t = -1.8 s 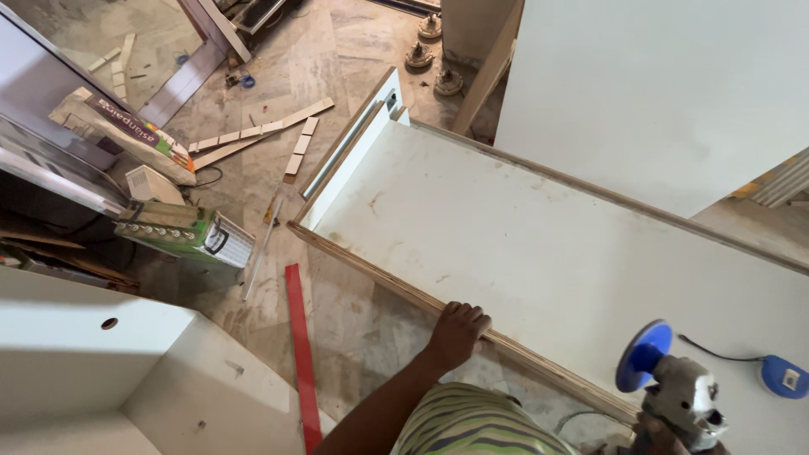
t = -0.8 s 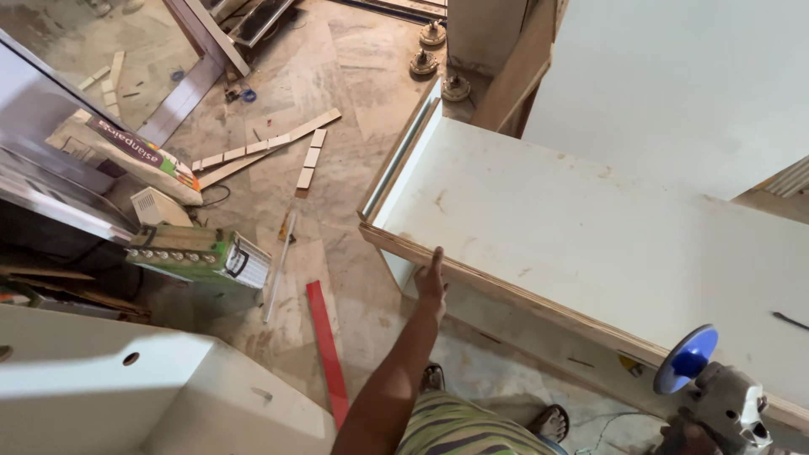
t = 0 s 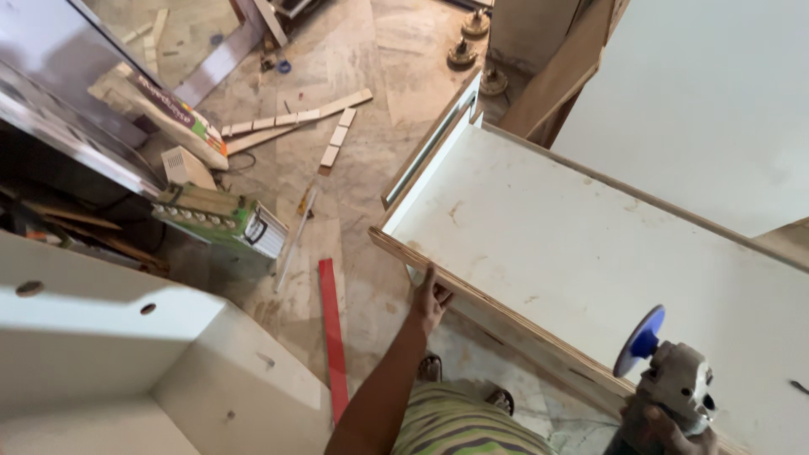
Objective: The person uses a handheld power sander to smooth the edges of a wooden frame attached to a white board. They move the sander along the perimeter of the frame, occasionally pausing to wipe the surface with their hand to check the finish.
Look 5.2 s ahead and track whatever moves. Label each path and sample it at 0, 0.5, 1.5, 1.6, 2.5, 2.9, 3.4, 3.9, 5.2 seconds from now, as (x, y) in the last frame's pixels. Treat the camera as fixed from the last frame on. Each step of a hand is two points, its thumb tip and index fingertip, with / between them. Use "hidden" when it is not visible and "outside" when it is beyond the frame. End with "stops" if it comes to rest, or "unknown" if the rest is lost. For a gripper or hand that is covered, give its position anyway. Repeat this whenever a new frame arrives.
angle grinder with blue sanding disc: (670, 382) (657, 400) (440, 292) (445, 296) (426, 286) (495, 347) outside outside outside
white drawer with plywood frame: (594, 263) (574, 264) (563, 272) (559, 273) (569, 295) (543, 265) (541, 240) (540, 251) (575, 243)
left hand: (429, 267)/(445, 271) (422, 276)/(452, 293) (343, 229)/(382, 241) (340, 229)/(380, 242) (335, 220)/(379, 241) (341, 210)/(385, 233) (418, 247)/(445, 269) (507, 315)/(509, 330) outside
right hand: (654, 411)/(659, 379) (631, 417)/(641, 392) (418, 319)/(454, 314) (423, 320)/(456, 318) (405, 307)/(444, 301) (467, 362)/(497, 367) outside outside outside

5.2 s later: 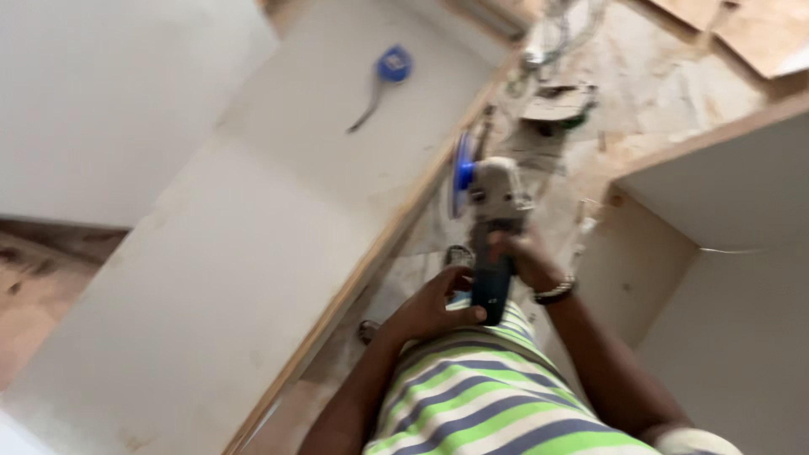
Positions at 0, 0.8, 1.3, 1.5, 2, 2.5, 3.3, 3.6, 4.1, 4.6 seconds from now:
angle grinder with blue sanding disc: (496, 221) (521, 184) (554, 162) (538, 151) (536, 128) (555, 97) (523, 123) (505, 148) (474, 183) (439, 221)
white drawer with plywood frame: (247, 240) (247, 240) (247, 240) (247, 210) (269, 214) (266, 207) (269, 214) (264, 218) (264, 241) (271, 258)
left hand: (481, 316)/(471, 271) (530, 267)/(500, 227) (437, 216)/(413, 203) (396, 237)/(365, 227) (399, 249)/(386, 238) (397, 249)/(384, 240) (396, 248)/(383, 238) (395, 249)/(383, 238) (369, 295)/(355, 282) (335, 334)/(321, 319)
right hand: (491, 240)/(481, 216) (539, 188)/(498, 190) (539, 180)/(540, 171) (531, 183)/(545, 140) (540, 161)/(559, 121) (550, 133)/(576, 104) (523, 158)/(553, 123) (507, 182)/(527, 136) (475, 218)/(494, 170) (438, 259)/(456, 207)

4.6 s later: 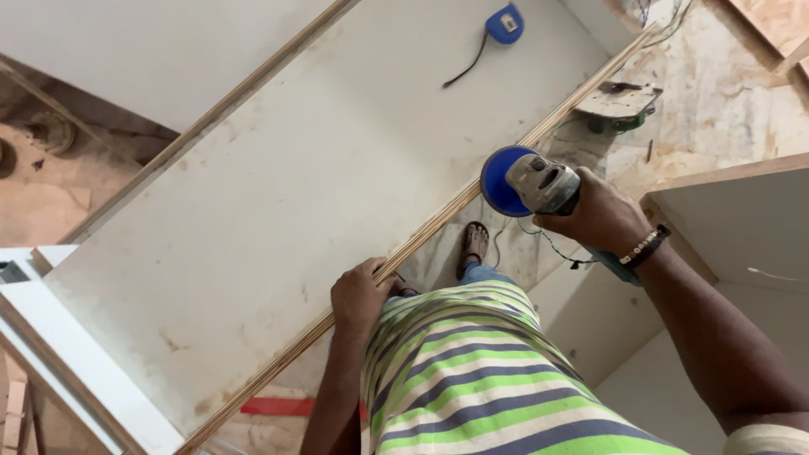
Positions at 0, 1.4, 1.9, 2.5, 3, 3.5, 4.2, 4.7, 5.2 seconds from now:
angle grinder with blue sanding disc: (544, 185) (431, 212) (362, 337) (281, 418) (269, 437) outside outside outside outside
white drawer with plywood frame: (329, 190) (289, 160) (307, 201) (307, 201) (307, 201) (307, 201) (307, 201) (353, 250) (358, 265)
left hand: (396, 277)/(383, 260) (330, 313)/(310, 298) (144, 439)/(168, 424) (245, 403)/(264, 388) (311, 411)/(320, 410) (263, 447)/(263, 450) (288, 412)/(302, 402) (282, 428)/(282, 392) (280, 434)/(285, 407)
right hand: (536, 222)/(562, 175) (445, 252)/(459, 204) (368, 382)/(395, 330) outside/(301, 398) outside/(283, 409) outside/(302, 448) outside outside outside

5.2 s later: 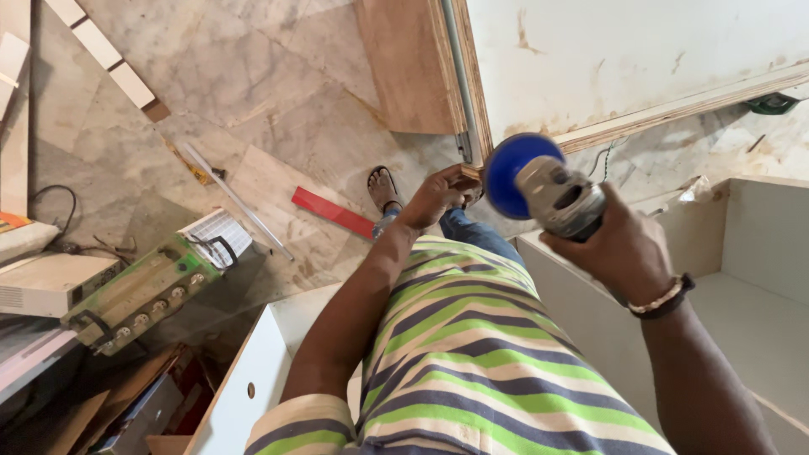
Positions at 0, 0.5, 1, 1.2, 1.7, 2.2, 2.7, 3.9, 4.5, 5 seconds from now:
angle grinder with blue sanding disc: (554, 196) (535, 194) (527, 207) (577, 193) (720, 211) (719, 179) (755, 155) outside outside outside
white drawer with plywood frame: (626, 66) (611, 67) (610, 69) (608, 72) (612, 52) (578, 37) (600, 27) outside outside outside
left hand: (458, 201)/(480, 176) (448, 203)/(472, 175) (447, 202)/(470, 177) (446, 201)/(466, 175) (473, 154)/(471, 161) (431, 152)/(427, 146) (415, 142)/(419, 145) (542, 140)/(535, 139) (629, 72)/(596, 81) (699, 59)/(657, 67)
right hand: (542, 241)/(584, 199) (523, 238)/(568, 199) (518, 248)/(560, 207) (557, 235)/(607, 197) (691, 230)/(711, 213) (699, 204)/(709, 180) (739, 183)/(743, 156) outside outside outside

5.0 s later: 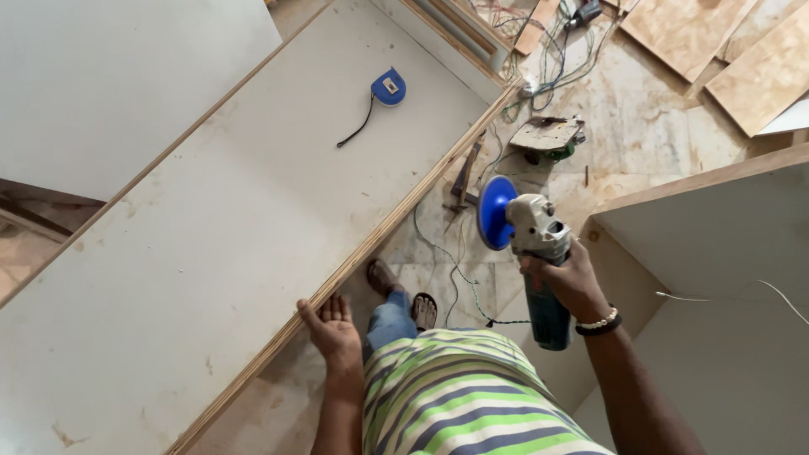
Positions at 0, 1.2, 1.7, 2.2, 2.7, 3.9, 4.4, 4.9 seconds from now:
angle grinder with blue sanding disc: (538, 243) (601, 153) (599, 152) (565, 159) (566, 158) (577, 153) (576, 160) (577, 162)
white drawer with plywood frame: (234, 221) (289, 194) (304, 182) (330, 184) (329, 195) (340, 211) (339, 217) (342, 221)
left hand: (298, 306)/(311, 294) (489, 175)/(462, 149) (460, 181)/(447, 174) (470, 187)/(456, 180) (472, 196)/(461, 185) stops
right hand: (526, 262)/(529, 245) (593, 168)/(588, 152) (615, 137)/(577, 158) (573, 146)/(549, 170) (575, 148)/(550, 168) (591, 142)/(562, 165) (591, 149)/(564, 175) (591, 151)/(564, 176)

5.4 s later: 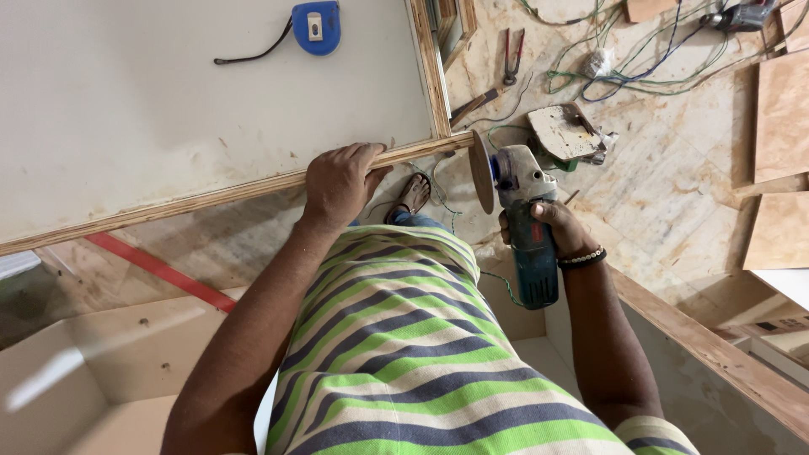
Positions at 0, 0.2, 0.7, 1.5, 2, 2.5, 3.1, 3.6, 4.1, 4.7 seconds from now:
angle grinder with blue sanding disc: (526, 207) (525, 207) (528, 207) (526, 207) (522, 205) (517, 203) (553, 207) (563, 217) (578, 218) (586, 163)
white drawer with plywood frame: (202, 101) (202, 102) (198, 102) (201, 102) (200, 101) (201, 96) (203, 41) (213, 20) (255, 9) (255, 9)
left hand: (391, 170)/(379, 149) (389, 169)/(378, 149) (389, 171)/(378, 152) (388, 170)/(377, 152) (383, 172)/(376, 150) (387, 172)/(381, 151) (392, 89)/(369, 71) (385, 65)/(369, 42) (300, 111)/(257, 65) (308, 169)/(275, 149)
right hand: (541, 208)/(508, 211) (539, 209)/(508, 205) (540, 209)/(509, 208) (538, 209)/(507, 200) (532, 204)/(505, 198) (526, 197)/(501, 196) (566, 203)/(539, 195) (577, 216)/(549, 203) (603, 238)/(565, 210) (550, 196)/(508, 174)

